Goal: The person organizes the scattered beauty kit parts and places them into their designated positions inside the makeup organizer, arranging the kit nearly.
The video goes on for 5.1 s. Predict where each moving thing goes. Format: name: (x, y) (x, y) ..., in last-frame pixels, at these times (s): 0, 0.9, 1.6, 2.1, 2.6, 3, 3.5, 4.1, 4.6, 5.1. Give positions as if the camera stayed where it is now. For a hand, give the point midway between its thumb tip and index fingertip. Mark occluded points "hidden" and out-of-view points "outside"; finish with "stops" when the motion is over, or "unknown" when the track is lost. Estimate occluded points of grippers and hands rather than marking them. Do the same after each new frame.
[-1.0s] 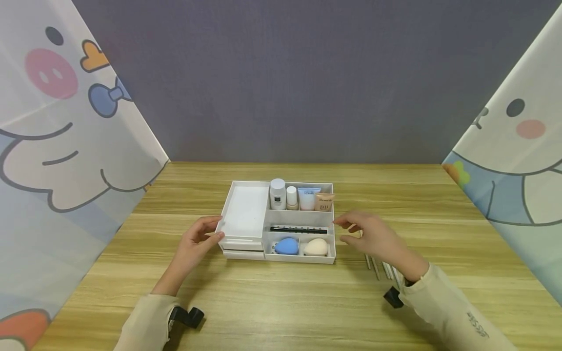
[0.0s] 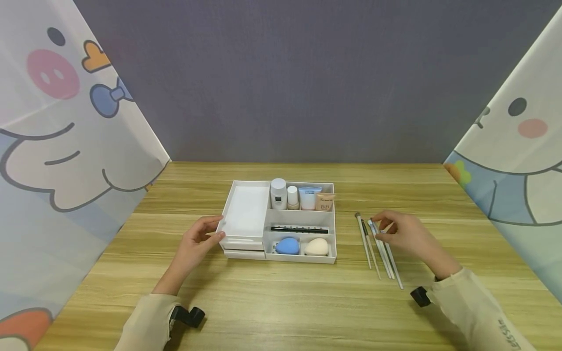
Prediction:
slim white makeup brush with small pale blue tip: (392, 258) (395, 257) (395, 255) (396, 252) (387, 239) (380, 230) (366, 219) (349, 213) (336, 210) (317, 206)
right hand: (378, 233) (394, 253) (395, 255) (394, 252) (388, 235) (381, 226) (369, 215) (353, 207) (339, 203) (318, 199)

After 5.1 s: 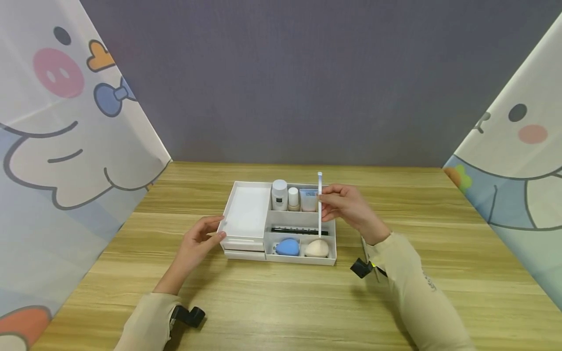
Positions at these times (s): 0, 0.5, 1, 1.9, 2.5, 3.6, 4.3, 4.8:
slim white makeup brush with small pale blue tip: (320, 205) (302, 205) (281, 206) (249, 199) (237, 202) (234, 210) stops
right hand: (319, 200) (301, 200) (281, 200) (246, 195) (232, 199) (230, 204) (236, 199) (248, 206)

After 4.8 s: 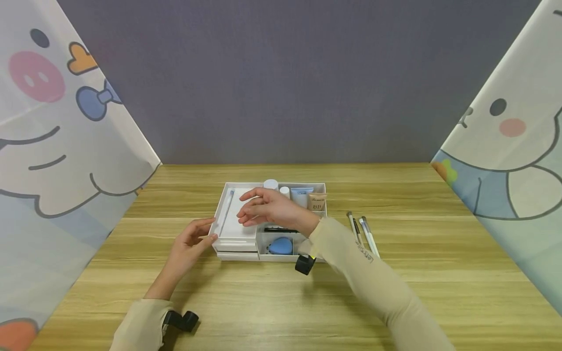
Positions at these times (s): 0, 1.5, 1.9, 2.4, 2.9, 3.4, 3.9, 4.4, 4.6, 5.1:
right hand: (239, 207) (315, 228) (338, 227) (364, 227) (377, 231) (377, 238) (375, 241) (378, 242) stops

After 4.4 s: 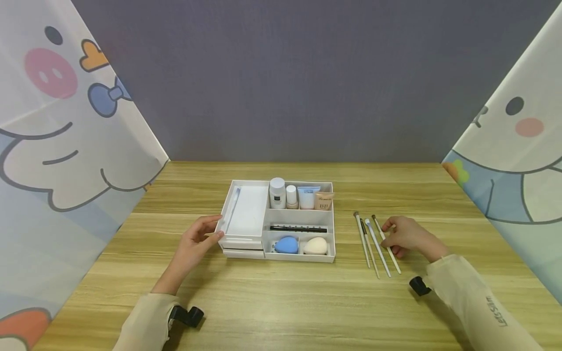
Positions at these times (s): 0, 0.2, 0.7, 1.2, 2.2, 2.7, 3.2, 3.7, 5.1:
cream makeup brush with brown bristles: (386, 244) (386, 244) (389, 244) (389, 239) (369, 219) (359, 214) (342, 209) (325, 206) (271, 206)
right hand: (386, 243) (386, 243) (388, 242) (389, 234) (372, 216) (361, 210) (345, 203) (327, 201) (269, 199)

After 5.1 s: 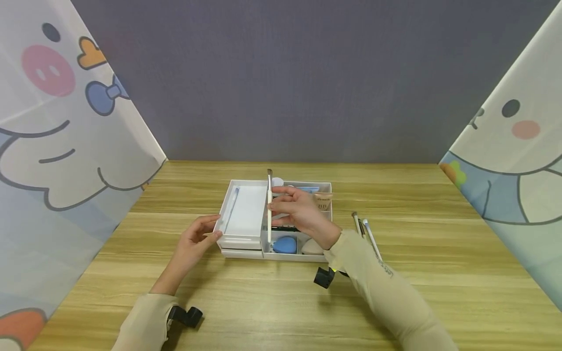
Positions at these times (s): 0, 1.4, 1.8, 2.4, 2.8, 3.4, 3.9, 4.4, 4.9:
cream makeup brush with brown bristles: (270, 206) (242, 201) (239, 204) stops
right hand: (268, 199) (236, 201) (235, 205) (233, 206) (234, 205) (245, 204) (266, 214) (289, 224) (313, 227)

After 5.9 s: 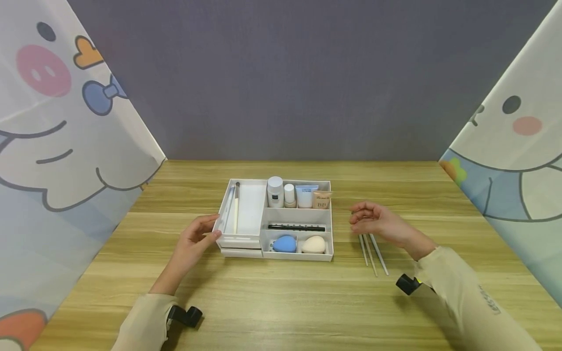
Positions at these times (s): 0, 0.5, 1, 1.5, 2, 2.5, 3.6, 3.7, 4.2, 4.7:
white makeup brush with wider pale blue bristles: (377, 247) (377, 247) (377, 247) (377, 247) (375, 245) (375, 245) (380, 239) (377, 238) (370, 231) (360, 230)
right hand: (354, 222) (371, 223) (377, 235) (375, 243) (374, 246) (373, 247) (378, 237) (377, 234) (370, 228) (360, 226)

